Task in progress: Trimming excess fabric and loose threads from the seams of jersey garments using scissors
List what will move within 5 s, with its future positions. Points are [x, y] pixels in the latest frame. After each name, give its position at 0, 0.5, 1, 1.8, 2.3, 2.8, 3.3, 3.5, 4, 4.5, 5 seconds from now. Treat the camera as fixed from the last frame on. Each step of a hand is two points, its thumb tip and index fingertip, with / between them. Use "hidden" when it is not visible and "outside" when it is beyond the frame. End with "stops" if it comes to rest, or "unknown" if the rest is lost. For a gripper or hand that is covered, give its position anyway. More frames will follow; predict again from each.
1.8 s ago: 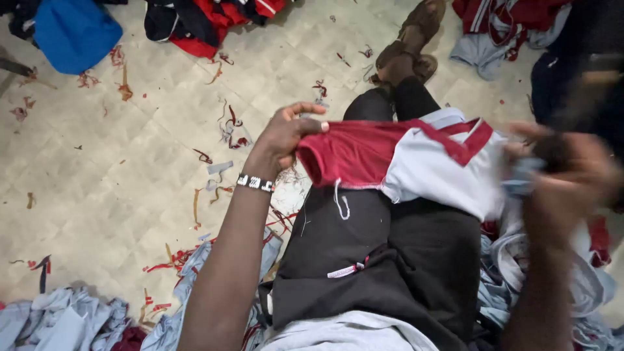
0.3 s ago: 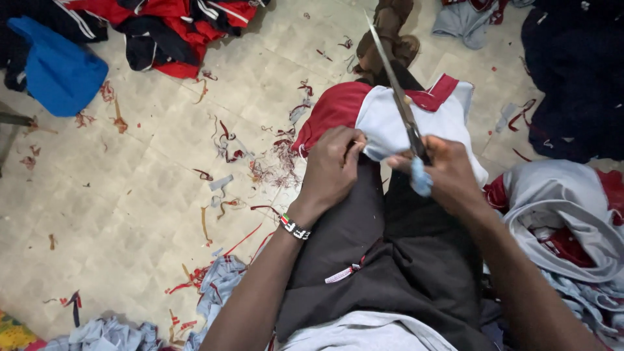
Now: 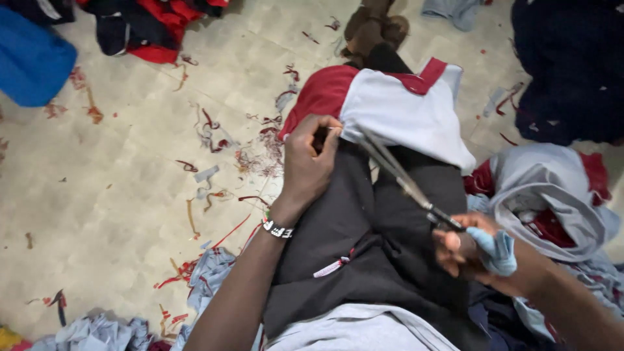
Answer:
red and white jersey: [380, 109] [386, 111] [385, 110] [388, 112] [389, 100] [392, 98] [392, 101] [386, 102] [372, 101] [394, 115] [399, 128]
large scissors with blue cloth-wrapped handle: [409, 188] [408, 204] [393, 197] [385, 131] [371, 74] [375, 69] [370, 73] [368, 74] [376, 66] [482, 55] [418, 121]
left hand: [338, 133]/[340, 129] [340, 140]/[342, 133] [344, 142]/[342, 134] [330, 133]/[335, 110] [319, 115]/[325, 100] [343, 122]/[347, 116] [316, 103]/[324, 107] [261, 115]/[268, 109] [288, 121]/[298, 141] [341, 96]/[352, 79] [316, 138]/[329, 79]
right hand: [453, 241]/[442, 237] [459, 243]/[454, 257] [436, 235]/[427, 251] [383, 200]/[393, 174] [357, 113]/[369, 115] [360, 113]/[370, 117] [357, 115]/[368, 120] [359, 117]/[369, 121] [363, 112]/[375, 115] [454, 121]/[470, 117] [406, 186]/[421, 179]

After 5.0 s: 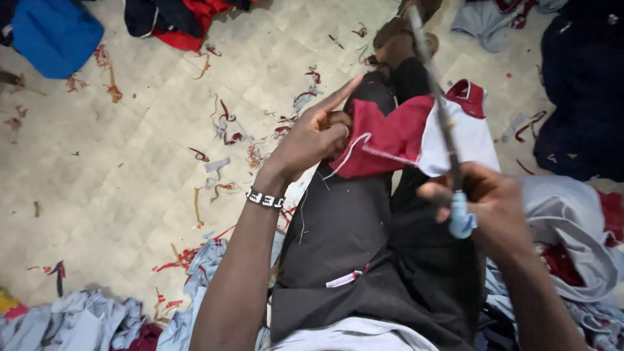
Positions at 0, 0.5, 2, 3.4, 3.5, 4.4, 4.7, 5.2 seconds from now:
red and white jersey: [427, 137] [421, 138] [419, 135] [415, 132] stops
large scissors with blue cloth-wrapped handle: [447, 132] [379, 163] [400, 190] [400, 213] [394, 210] [387, 214] [388, 217] [395, 213]
left hand: [340, 137]/[360, 79] [358, 154]/[354, 134] [340, 150]/[343, 148] [335, 151]/[339, 150] [336, 151]/[340, 150] [332, 152]/[337, 150] [331, 152]/[338, 152] [333, 167]/[337, 149]
right hand: [426, 197]/[443, 191] [386, 190]/[385, 216] [422, 231]/[433, 255] [445, 253]/[447, 278] [443, 247]/[438, 273] [434, 249]/[430, 273] [434, 267]/[423, 276] [431, 307]/[425, 265]

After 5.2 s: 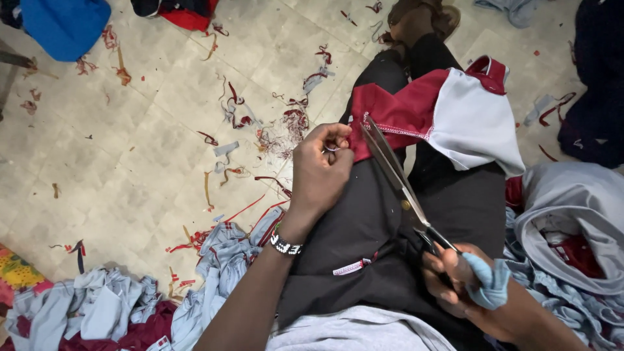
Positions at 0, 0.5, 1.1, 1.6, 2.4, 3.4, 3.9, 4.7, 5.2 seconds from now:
red and white jersey: [436, 114] [437, 116] [437, 115] [438, 112] [438, 112] [443, 97] [444, 105] [461, 104] [452, 105]
large scissors with blue cloth-wrapped handle: [411, 203] [409, 221] [393, 205] [434, 171] [427, 152] [426, 71] [467, 59] [445, 64] [437, 69]
left hand: [347, 153]/[352, 133] [346, 141]/[351, 139] [344, 146]/[350, 143] [232, 151]/[221, 141] [302, 190]/[298, 160] [382, 141]/[385, 130] [382, 103]/[386, 61] [389, 130]/[392, 129] [374, 117]/[381, 119]
right hand: [445, 301]/[442, 258] [458, 273]/[455, 288] [419, 253]/[425, 273] [430, 239]/[440, 238] [422, 212]/[429, 213] [379, 132]/[405, 129] [425, 127]/[440, 123] [401, 121]/[413, 121] [405, 122]/[418, 127]

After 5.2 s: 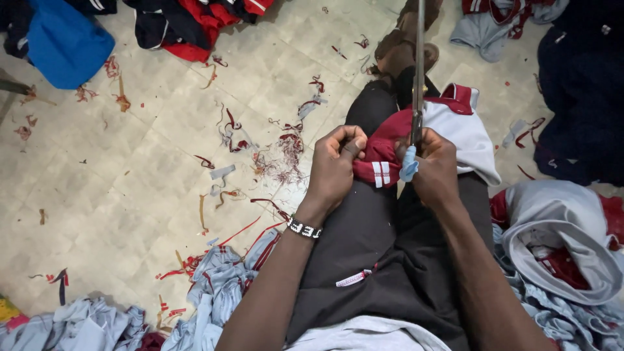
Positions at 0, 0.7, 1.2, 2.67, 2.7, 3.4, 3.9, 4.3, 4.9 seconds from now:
red and white jersey: [434, 129] [425, 133] [422, 128] [422, 113] [420, 113] [431, 119] [423, 119] [412, 119] [415, 123]
large scissors with blue cloth-wrapped handle: [418, 98] [448, 189] [443, 167] [468, 198] [469, 203] [453, 207] [431, 200] [430, 197] [423, 199]
left hand: [365, 139]/[371, 141] [359, 137]/[363, 136] [357, 137]/[360, 138] [391, 143]/[380, 132] [394, 147]/[381, 138] [398, 184]/[390, 142] [386, 189]/[376, 136] [380, 188]/[368, 145] [366, 167]/[369, 144]
right hand: [392, 144]/[404, 148] [497, 249]/[505, 235] [472, 218]/[485, 213] [461, 259]/[492, 258] [464, 264]/[497, 263] [450, 271]/[483, 258] [426, 264]/[473, 247] [428, 261]/[463, 251] [422, 258]/[454, 254]

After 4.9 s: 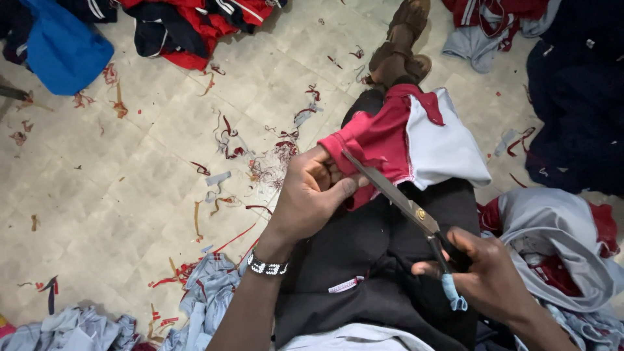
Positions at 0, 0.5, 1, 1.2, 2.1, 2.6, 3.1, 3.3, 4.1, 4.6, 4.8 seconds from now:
red and white jersey: [409, 141] [413, 144] [410, 144] [412, 142] [413, 143] [412, 139] [412, 138] [414, 138] [417, 141] [397, 154] [389, 153]
large scissors with blue cloth-wrapped handle: [419, 214] [416, 209] [417, 212] [415, 210] [415, 209] [429, 218] [431, 223] [429, 223] [414, 212] [393, 260] [387, 265]
left hand: [361, 185]/[364, 161] [375, 196]/[358, 176] [363, 185]/[360, 157] [371, 196]/[360, 154] [373, 197]/[368, 154] [379, 198]/[376, 156] [378, 198]/[372, 161] [375, 203]/[373, 160] [379, 215]/[372, 168] [270, 211]/[274, 168] [250, 227]/[262, 187]
right hand: [418, 275]/[451, 271] [410, 276]/[449, 266] [416, 274]/[453, 269] [411, 276]/[452, 267] [409, 277]/[451, 268] [423, 285]/[462, 277] [427, 292]/[466, 283] [424, 292]/[464, 281] [414, 286]/[450, 275] [459, 293]/[471, 291] [454, 289]/[440, 268]

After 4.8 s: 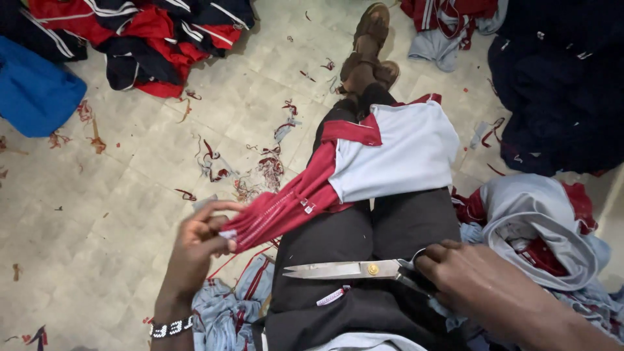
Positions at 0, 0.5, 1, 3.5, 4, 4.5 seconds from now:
red and white jersey: [361, 161] [351, 171] [365, 145] [383, 109] [409, 154] [362, 136]
left hand: [233, 248]/[242, 207] [185, 226]/[198, 230] [239, 144]/[186, 103] unknown
right hand: [439, 285]/[424, 265] [430, 142]/[466, 116] [474, 78]/[460, 87] [452, 188]/[440, 189] [421, 154]/[417, 158] [458, 167]/[453, 173]

